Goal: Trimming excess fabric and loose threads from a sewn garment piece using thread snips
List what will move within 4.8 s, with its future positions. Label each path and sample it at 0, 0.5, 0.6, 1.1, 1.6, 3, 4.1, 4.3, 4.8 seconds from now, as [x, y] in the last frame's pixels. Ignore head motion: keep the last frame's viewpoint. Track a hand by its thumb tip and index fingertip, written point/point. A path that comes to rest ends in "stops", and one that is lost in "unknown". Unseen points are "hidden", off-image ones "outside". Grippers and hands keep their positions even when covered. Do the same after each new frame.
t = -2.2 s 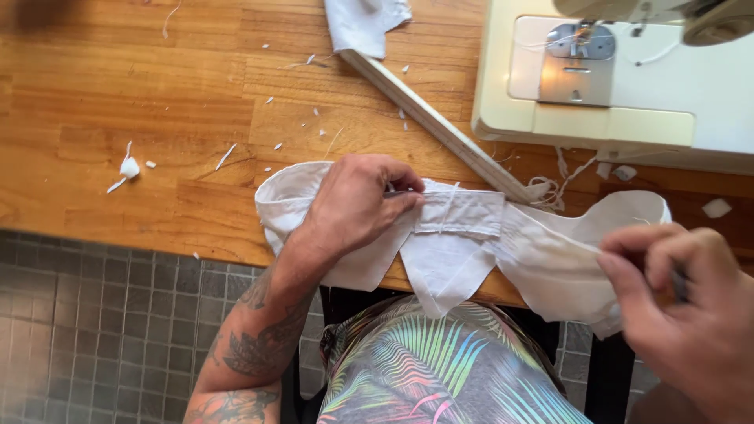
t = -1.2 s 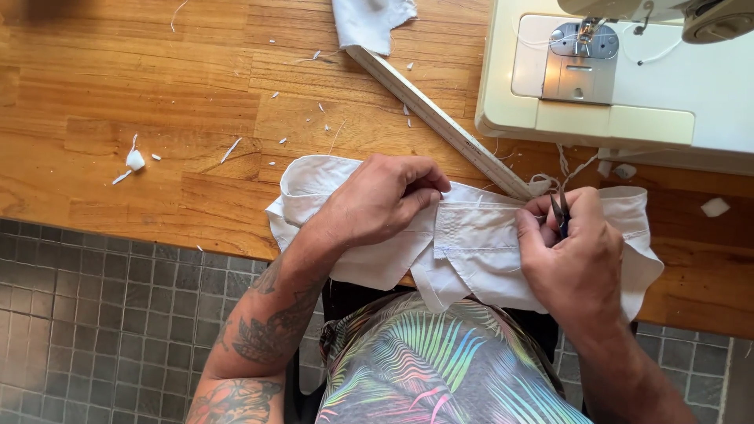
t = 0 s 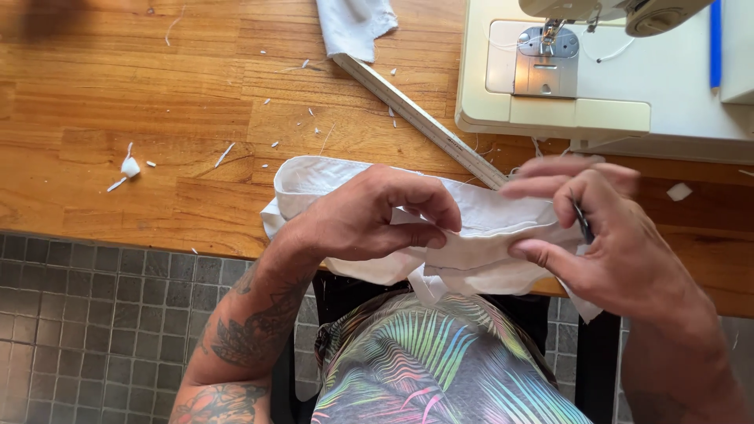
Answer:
white sewn collar piece: [469, 241] [472, 266] [473, 272] [472, 273] [462, 264] [440, 244] [439, 251] [444, 252] [434, 250]
black thread snips: [583, 224] [667, 209] [692, 203] outside [670, 223] [558, 193] [552, 203] [539, 192] [540, 204]
left hand: [445, 240]/[450, 234] [446, 233]/[458, 218] [446, 233]/[461, 221] [449, 233]/[474, 221] [427, 238]/[466, 226] [413, 229]/[425, 218] [413, 239]/[413, 236] [420, 247]/[420, 235] [411, 245]/[399, 239]
right hand: [512, 248]/[573, 228] [560, 244]/[649, 234] [571, 241]/[675, 238] [593, 235]/[712, 249] [564, 245]/[660, 255] [500, 209]/[552, 208] [499, 217]/[549, 215] [493, 209]/[539, 208] [487, 219]/[538, 215]

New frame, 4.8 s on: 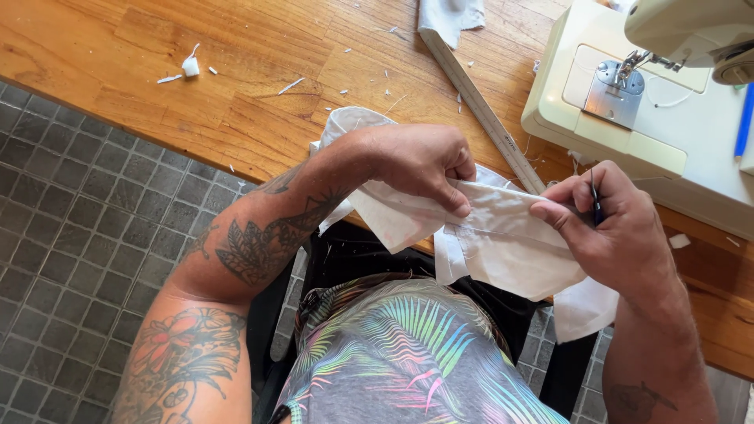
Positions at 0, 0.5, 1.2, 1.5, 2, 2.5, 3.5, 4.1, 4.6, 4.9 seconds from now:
white sewn collar piece: [481, 224] [477, 222] [478, 214] [466, 213] [481, 228] [494, 190] [495, 160] [494, 162] [503, 164] [500, 164]
black thread snips: [595, 203] [597, 201] [643, 210] [591, 189] [595, 202] [651, 238] [527, 224] [536, 223] [535, 222] [530, 222]
left hand: [461, 213]/[449, 207] [460, 216]/[448, 211] [465, 179]/[439, 193] [473, 162]/[426, 181] [496, 212]/[492, 196] [505, 161]/[488, 180] [521, 196]/[506, 175] [524, 202]/[508, 184] [520, 208]/[506, 180] [517, 209]/[502, 184]
right hand: [538, 207]/[591, 211] [540, 218]/[593, 214] [573, 226]/[631, 220] [536, 203]/[586, 198] [542, 222]/[589, 209] [606, 191]/[628, 229] [524, 240]/[507, 243] [542, 231]/[518, 251] [546, 236]/[516, 260] [538, 235]/[519, 263]

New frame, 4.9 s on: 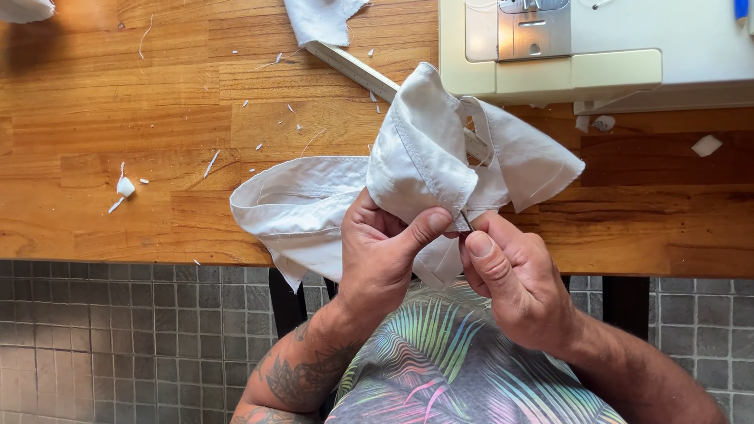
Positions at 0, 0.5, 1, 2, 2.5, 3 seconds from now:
black thread snips: [468, 224] [471, 226] [475, 227] [471, 232] [472, 234] [508, 223]
left hand: [445, 217]/[427, 188] [447, 218]/[432, 197] [449, 218]/[435, 193] [453, 220]/[445, 201] [452, 221]/[446, 204] [427, 215]/[416, 190]
right hand: [475, 241]/[475, 270] [476, 242]/[480, 274] [477, 247]/[480, 270] [477, 245]/[461, 259] [480, 248]/[468, 261] [501, 230]/[496, 227]

